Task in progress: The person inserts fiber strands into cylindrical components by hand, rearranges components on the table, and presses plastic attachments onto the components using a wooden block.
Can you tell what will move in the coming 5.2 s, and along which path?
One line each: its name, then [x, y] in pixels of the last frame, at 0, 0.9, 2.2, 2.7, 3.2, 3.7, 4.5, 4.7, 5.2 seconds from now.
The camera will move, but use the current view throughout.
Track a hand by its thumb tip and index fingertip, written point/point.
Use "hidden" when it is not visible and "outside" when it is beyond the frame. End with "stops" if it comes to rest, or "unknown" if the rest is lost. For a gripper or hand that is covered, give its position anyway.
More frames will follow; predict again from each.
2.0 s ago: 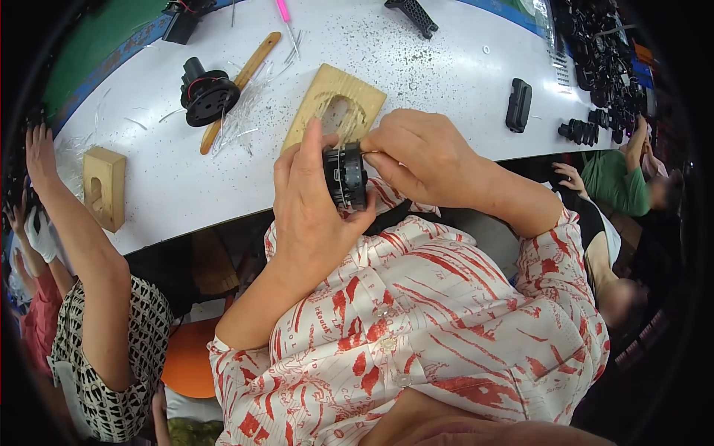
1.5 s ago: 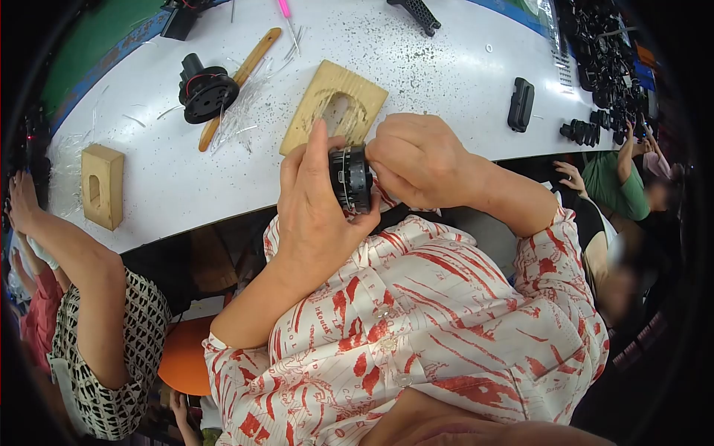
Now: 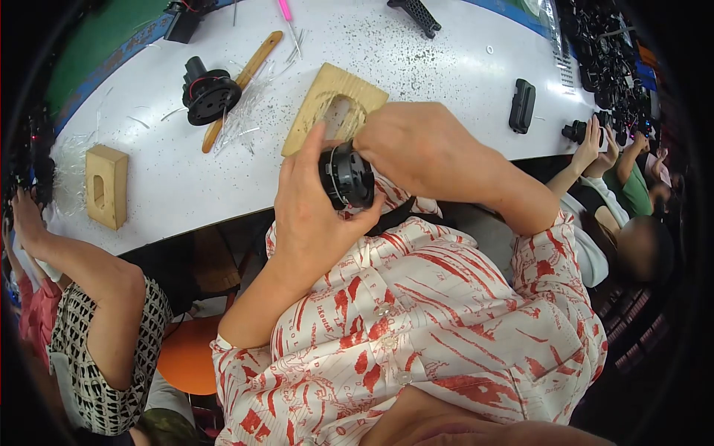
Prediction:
black cylindrical component: [347, 177] [308, 180] [297, 165] [301, 165] [305, 168] [300, 164] [306, 167] [305, 163] [319, 169]
clear fiber strand: [350, 148] [313, 142] [290, 145] [293, 150] [298, 155] [288, 149] [301, 152] [292, 142] [310, 141]
clear fiber strand: hidden hidden [307, 191] [311, 192] [315, 192] [314, 190] [319, 196] [318, 188] [335, 184]
left hand: [367, 197]/[315, 120] [347, 218]/[296, 137] [340, 186]/[281, 120] [327, 171]/[277, 112] [333, 172]/[281, 109] [334, 173]/[275, 110] [324, 171]/[276, 112] [336, 174]/[283, 106] [341, 184]/[297, 121]
right hand: [368, 158]/[370, 147] [280, 67]/[277, 63] [336, 196]/[323, 184] [337, 200]/[329, 189] [332, 189]/[338, 181] [330, 188]/[338, 179] [335, 198]/[339, 186] [337, 192]/[338, 178] [354, 190]/[348, 179]

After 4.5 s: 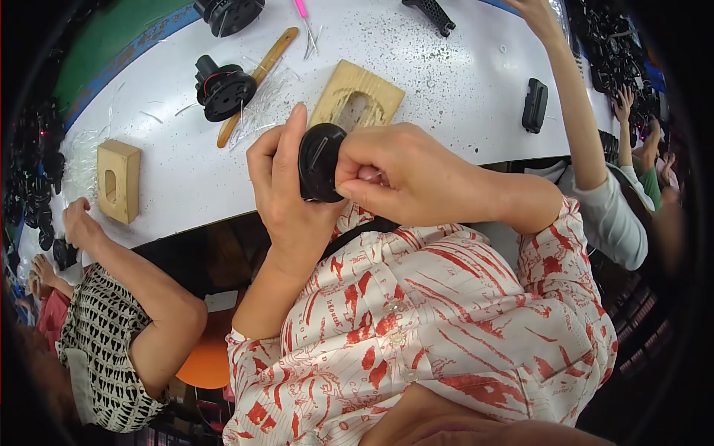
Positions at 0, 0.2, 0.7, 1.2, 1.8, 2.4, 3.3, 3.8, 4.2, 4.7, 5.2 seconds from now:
black cylindrical component: [324, 163] [322, 159] [336, 165] [339, 173] [353, 181] [354, 180] [172, 3] stops
clear fiber strand: [320, 147] [310, 137] [328, 137] [332, 135] [348, 144] [348, 145] hidden hidden hidden hidden hidden
clear fiber strand: [338, 192] [337, 183] [354, 180] [369, 177] [373, 186] [378, 185] hidden hidden hidden hidden hidden
left hand: [342, 167]/[296, 108] [354, 171]/[303, 101] [358, 180]/[316, 117] [358, 184]/[319, 127] [368, 195]/[334, 135] [376, 197]/[335, 133] [203, 29]/[155, 35] outside outside outside outside
right hand: [353, 193]/[358, 182] [356, 188]/[357, 174] [372, 186]/[367, 175] [389, 179]/[387, 167] [392, 190]/[385, 183] [393, 189]/[388, 180] [269, 94]/[266, 88] [283, 84]/[282, 81] [295, 53]/[290, 50] [302, 30]/[305, 24] [302, 22]/[306, 20]

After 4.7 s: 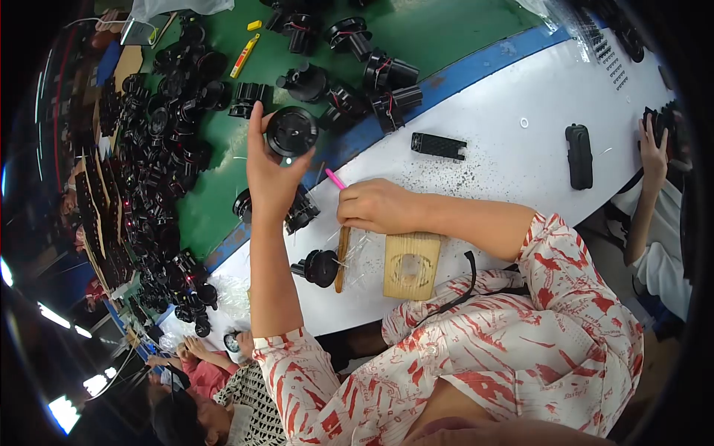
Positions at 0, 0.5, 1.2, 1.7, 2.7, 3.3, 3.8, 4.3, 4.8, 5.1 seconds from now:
black cylindrical component: [291, 132] [332, 82] [458, 57] [434, 72] [434, 72] [434, 72] [434, 72] [434, 72] [434, 72] [447, 70]
black cylindrical component: [250, 100] [250, 100] [250, 100] [251, 101] [327, 231] [458, 82] [494, 102] stops
black cylindrical component: [396, 108] [421, 102] [513, 104] [499, 111] [499, 111] [500, 110] [531, 133] stops
black cylindrical component: [389, 74] [403, 52] [503, 53] [499, 59] [499, 59] [499, 59] [499, 59] [499, 59] [499, 59] [536, 68]
black cylindrical component: [303, 83] [357, 34] [474, 16] [477, 24] [477, 24] [477, 24] [477, 24] [477, 24] [483, 24] [507, 38]
black cylindrical component: [344, 108] [368, 90] [412, 56] [444, 34] [444, 34] [444, 34] [444, 34] [444, 34] [444, 34] [482, 62]
black cylindrical component: hidden hidden [410, 4] [410, 4] [410, 4] [410, 4] [410, 4] [410, 4] [427, 21] [460, 26]
left hand: [319, 152]/[259, 103] [359, 117]/[323, 26] [474, 82]/[438, 2] [263, 111]/[224, 98] [360, 250]/[295, 225] [471, 112]/[409, 60] [283, 36]/[259, 33] outside outside outside
right hand: [348, 226]/[348, 221] [345, 223]/[348, 218] [342, 215]/[340, 209] [342, 221]/[342, 216] [382, 231]/[385, 228] [372, 178]/[372, 170] [375, 145]/[377, 143] [372, 157]/[377, 152] [373, 160]/[378, 152] [399, 107]/[402, 106]

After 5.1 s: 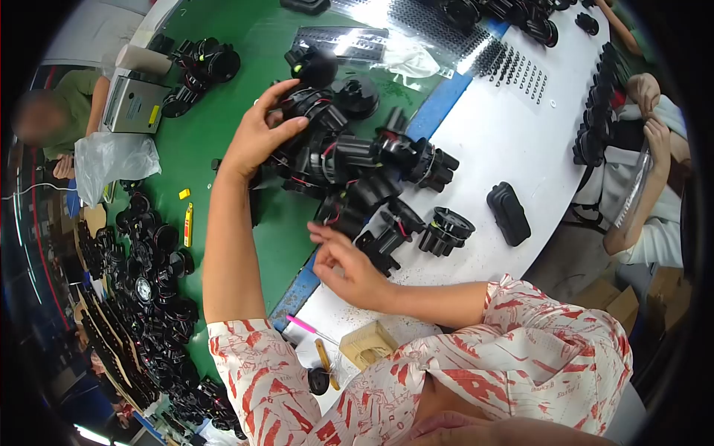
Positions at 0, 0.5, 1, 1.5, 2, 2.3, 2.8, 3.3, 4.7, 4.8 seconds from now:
black cylindrical component: [396, 226] [429, 239] [431, 250] stops
black cylindrical component: [446, 232] [472, 240] [475, 242] [475, 242] [475, 242] hidden hidden hidden hidden hidden
black cylindrical component: [432, 165] [474, 156] [483, 163] hidden hidden hidden hidden hidden hidden hidden
bunch of black cylindrical components: [318, 123] [373, 126] [371, 124] [359, 131] [374, 127] stops
bunch of black cylindrical components: [155, 242] [155, 242] [155, 242] [155, 242] [155, 242] [155, 242] [168, 240] [210, 262] stops
black cylindrical component: hidden hidden hidden hidden hidden hidden hidden hidden [297, 414] [316, 426]
clear fiber strand: hidden hidden hidden hidden hidden hidden hidden hidden [309, 291] [315, 321]
left hand: [307, 120]/[296, 81] [356, 120]/[343, 74] [239, 134]/[199, 119] [296, 144]/[277, 126] [300, 176]/[262, 143] [147, 230]/[129, 236] [144, 229]/[129, 230] [188, 273]/[175, 262] [311, 427]/[286, 396] [332, 439]/[305, 407]
right hand: [317, 271]/[319, 268] [348, 233]/[351, 230] [336, 249]/[337, 245] [324, 271]/[325, 269] [316, 278]/[317, 274] [314, 285]/[316, 280] [317, 288]/[317, 282] [314, 287]/[317, 283] [316, 296]/[308, 289] [322, 321]/[316, 315]

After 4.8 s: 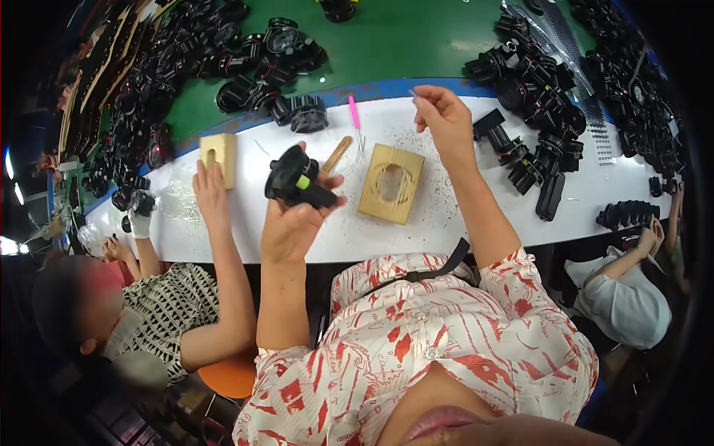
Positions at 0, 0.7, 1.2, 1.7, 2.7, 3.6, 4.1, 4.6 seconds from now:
black cylindrical component: [299, 181] [323, 248] [326, 242] [327, 242] [333, 243] [349, 248] [357, 244] [364, 253]
clear fiber strand: [413, 94] [332, 240] [330, 231] [336, 225] [338, 227] [351, 233] [358, 231] [363, 239]
left hand: [306, 208]/[306, 156] [357, 266]/[312, 214] [353, 255]/[311, 211] [334, 234]/[310, 214] [359, 250]/[322, 219] [374, 253]/[337, 224] [379, 255]/[344, 223] [381, 259]/[347, 228]
right hand: [422, 97]/[418, 92] [351, 247]/[343, 241] [344, 233]/[342, 231] [342, 229]/[343, 222] [350, 229]/[349, 220] [362, 236]/[359, 230] [377, 237]/[367, 231] [375, 243]/[368, 237]

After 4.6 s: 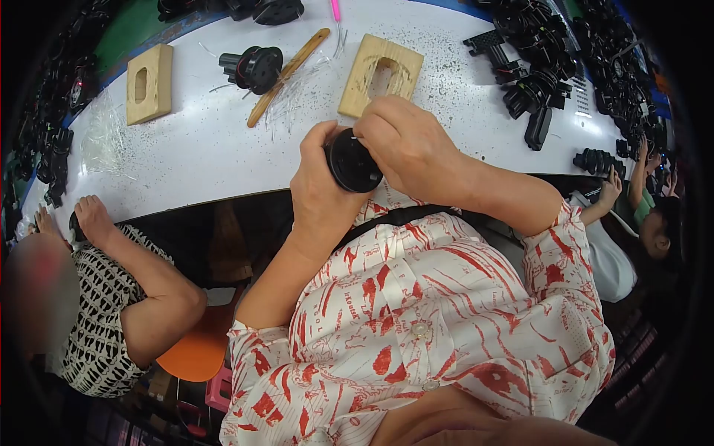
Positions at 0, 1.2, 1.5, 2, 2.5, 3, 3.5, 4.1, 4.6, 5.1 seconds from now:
black cylindrical component: [354, 161] [327, 137] [332, 129] [341, 118] [345, 120] [347, 122] [344, 123] [351, 147] [353, 161] [357, 159]
worn slotted wooden block: [382, 77] [404, 101] [405, 112] [365, 81] [349, 85] [352, 90] [424, 39] [399, 58] stops
clear fiber strand: [356, 137] [335, 113] hidden hidden hidden hidden [348, 98] [355, 123] [355, 137] [361, 138]
left hand: [373, 170]/[331, 124] [357, 150]/[319, 108] [360, 144]/[320, 99] [357, 131]/[317, 89] [362, 133]/[319, 87] [364, 132]/[322, 85] [362, 139]/[322, 90] [366, 159]/[342, 111] [365, 165]/[333, 116] [368, 162]/[326, 104]
right hand: [372, 145]/[365, 133] [420, 88]/[419, 54] [442, 128]/[423, 78] [382, 116]/[408, 47] [365, 116]/[384, 50] [366, 115]/[381, 53] [439, 54]/[475, 17] [373, 128]/[361, 96] [366, 137]/[364, 129] [369, 139]/[366, 130]

